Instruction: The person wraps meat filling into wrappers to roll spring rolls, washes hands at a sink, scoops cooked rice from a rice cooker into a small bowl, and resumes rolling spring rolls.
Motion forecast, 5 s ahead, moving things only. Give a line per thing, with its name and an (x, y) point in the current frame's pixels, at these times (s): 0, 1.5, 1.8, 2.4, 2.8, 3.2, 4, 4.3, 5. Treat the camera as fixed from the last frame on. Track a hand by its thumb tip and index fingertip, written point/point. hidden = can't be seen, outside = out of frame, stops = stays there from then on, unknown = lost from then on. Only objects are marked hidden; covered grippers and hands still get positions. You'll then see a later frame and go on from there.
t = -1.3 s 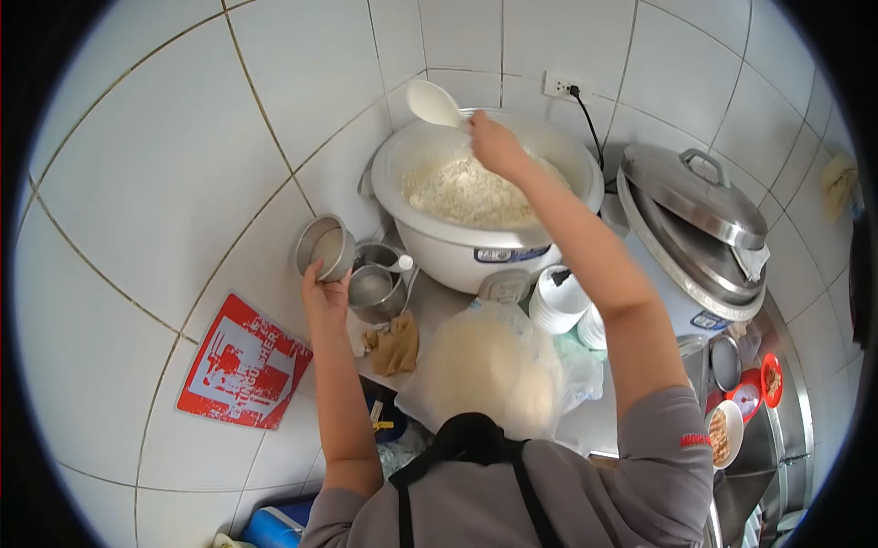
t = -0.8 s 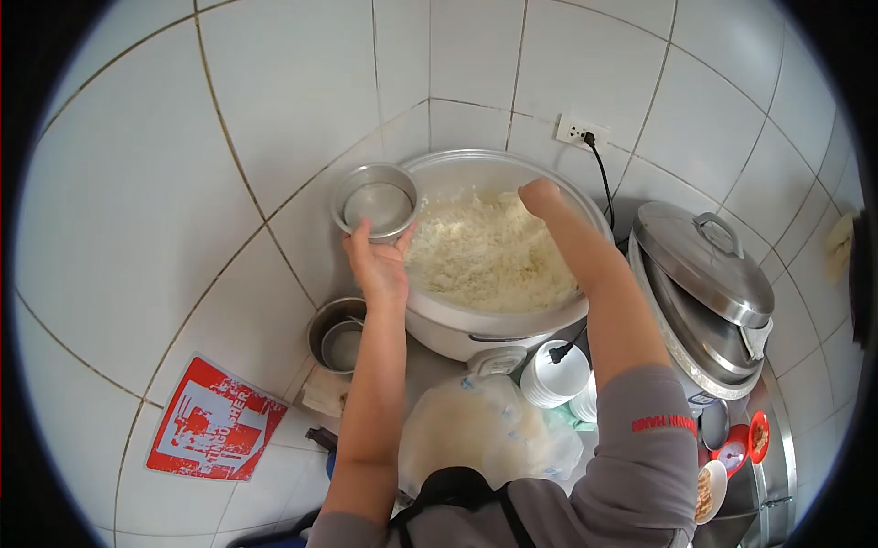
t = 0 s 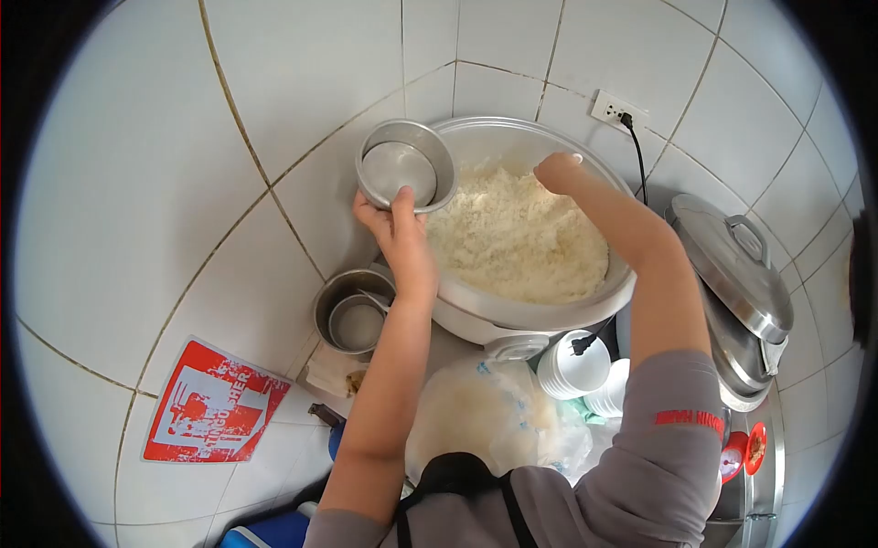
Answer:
white plastic rice paddle: hidden (565, 208) (536, 173) (517, 118) (510, 208) (504, 260) (538, 207) (470, 174) (483, 165)
small metal bowl: (406, 167) (446, 172) (491, 196) (460, 191) (447, 184) (448, 185) (439, 187) (456, 194) (469, 199)
left hand: (402, 191)/(373, 179) (413, 155)/(432, 148) (467, 160)/(486, 166) (418, 162)/(456, 163) (402, 165)/(435, 156) (402, 166)/(438, 158) (405, 167)/(421, 160) (429, 162)/(453, 162) (429, 159)/(466, 155)
right hand: (550, 180)/(548, 178) (594, 218)/(580, 216) (564, 173)/(567, 171) (559, 123)/(555, 120) (546, 191)/(542, 188) (544, 247)/(531, 242) (557, 216)/(563, 225) (504, 218)/(503, 184) (514, 184)/(523, 197)

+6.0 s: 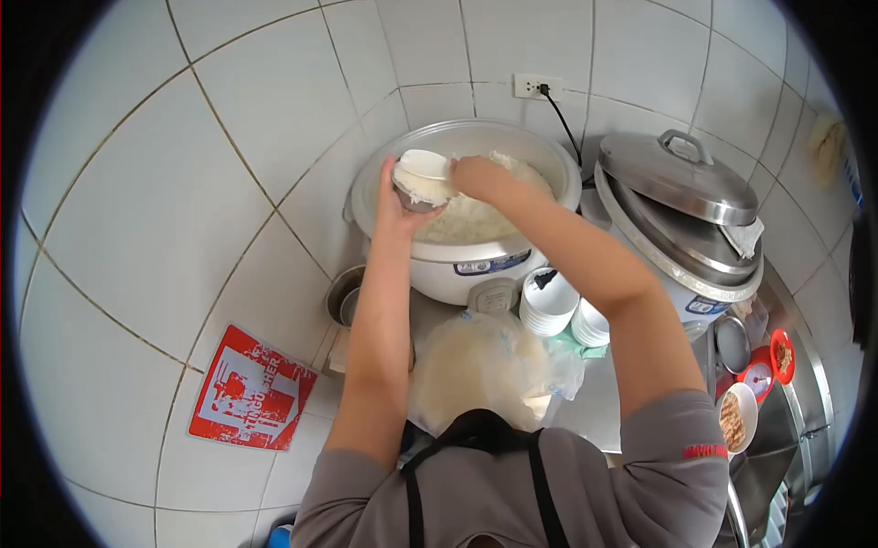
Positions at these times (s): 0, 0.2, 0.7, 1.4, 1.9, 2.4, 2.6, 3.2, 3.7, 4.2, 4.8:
white plastic rice paddle: (427, 166) (452, 144) (409, 149) (414, 139) (404, 159) (462, 172) (399, 171) (368, 306) stops
small metal bowl: (421, 186) (405, 175) (398, 178) (404, 174) (389, 172) (360, 172) (316, 218) (282, 409) (289, 406) (301, 408) (297, 417)
steel rice cooker lid: (678, 175) (678, 175) (678, 175) (678, 175) (678, 175) (678, 175) (678, 175) (678, 175) (676, 169) (483, 169) (442, 179)
left hand: (389, 158)/(420, 158) (370, 162)/(401, 152) (361, 169)/(389, 157) (373, 162)/(396, 155) (358, 172)/(376, 155) (322, 175)/(342, 159) (267, 240)/(291, 208) (253, 424)/(264, 393) (259, 427)/(273, 398) (272, 421)/(295, 388) (265, 427)/(289, 393)
right hand: (450, 159)/(461, 173) (461, 164)/(462, 185) (436, 161)/(444, 174) (438, 163)/(444, 181) (434, 169)/(431, 198) (474, 169)/(493, 183) (422, 201)/(434, 214) (585, 100)/(584, 97) (700, 137)/(699, 131) (513, 111)/(514, 102) (459, 139)/(464, 126)

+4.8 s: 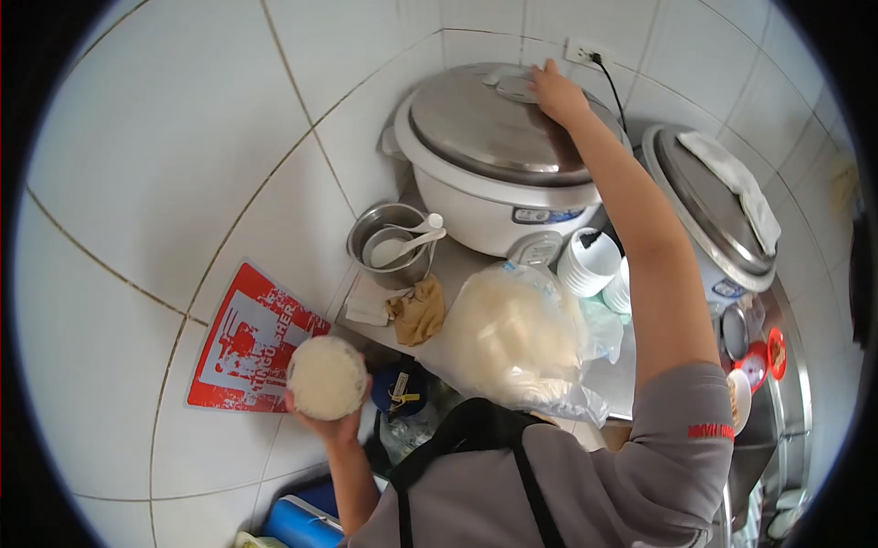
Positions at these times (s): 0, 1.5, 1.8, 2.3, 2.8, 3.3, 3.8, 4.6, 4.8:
steel rice cooker lid: (508, 121) hidden hidden hidden hidden hidden (543, 125) stops

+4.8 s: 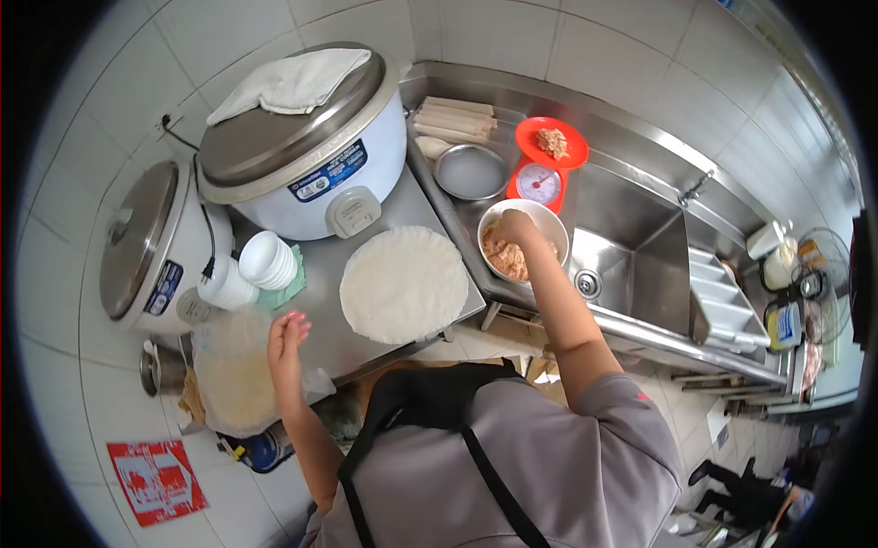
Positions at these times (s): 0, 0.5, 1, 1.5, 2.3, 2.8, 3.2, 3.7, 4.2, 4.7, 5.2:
portion of meat filling: (551, 141) (551, 141) (551, 141) (548, 138) (458, 191) (403, 279) (402, 279) (388, 286) (377, 298) (381, 294) (403, 281)
left hand: (289, 324)/(294, 316) (289, 319)/(296, 310) (285, 311)/(291, 301) (330, 303)/(332, 294) (338, 305)/(338, 297) (403, 283)/(399, 277) (403, 290)/(395, 264) (390, 299)/(381, 288) (375, 306)/(371, 291) (381, 301)/(377, 289) (402, 289)/(395, 280)
right hand: (493, 240)/(505, 231) (463, 233)/(483, 240) (483, 223)/(490, 226) (541, 147)/(542, 125) (473, 208)/(449, 196) (412, 281)/(400, 273) (414, 291)/(404, 269) (400, 296)/(396, 282) (385, 301)/(384, 291) (393, 304)/(390, 292) (408, 288)/(407, 274)

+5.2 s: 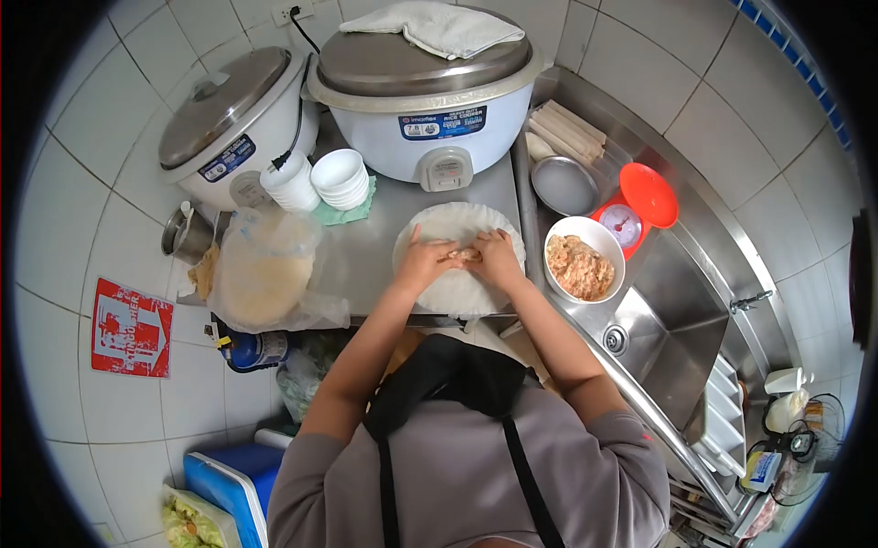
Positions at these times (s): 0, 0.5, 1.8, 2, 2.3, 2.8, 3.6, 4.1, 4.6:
portion of meat filling: (464, 255) (480, 254) (448, 257) (454, 256) (454, 257) (443, 257) (465, 257) (480, 258) (460, 256)
left hand: (461, 261)/(458, 251) (485, 260)/(484, 251) (444, 273)/(446, 249) (430, 270)/(431, 251) (417, 268)/(418, 253) (421, 267)/(427, 247) (458, 262)/(458, 245) (489, 265)/(489, 250) (462, 308)/(464, 293)
right hand: (465, 264)/(470, 250) (487, 266)/(488, 250) (453, 266)/(453, 251) (437, 265)/(437, 252) (426, 263)/(429, 251) (452, 273)/(452, 254) (478, 268)/(484, 252) (495, 269)/(504, 256) (505, 277)/(508, 257)

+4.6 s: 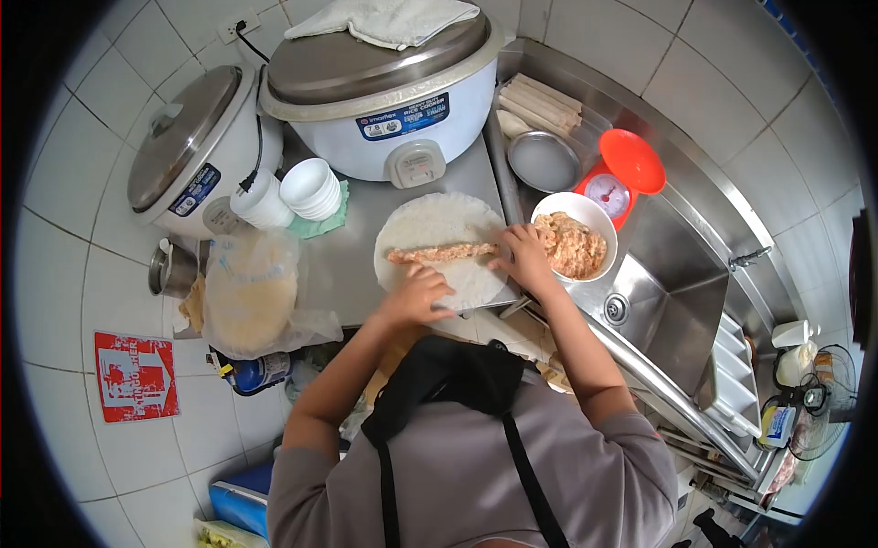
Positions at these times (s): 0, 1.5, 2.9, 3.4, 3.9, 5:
round spring roll wrapper: (443, 252) (442, 232) (444, 241) (439, 246) (438, 257) (431, 247)
left hand: (452, 307)/(452, 290) (418, 191)/(424, 215) (424, 211)/(429, 216) (445, 273)/(440, 254) (421, 289)/(416, 271) (411, 271)/(409, 259)
right hand: (492, 268)/(492, 247) (413, 260)/(417, 251) (453, 265)/(453, 254) (475, 265)/(470, 251) (468, 278)/(463, 260) (455, 226)/(454, 224)

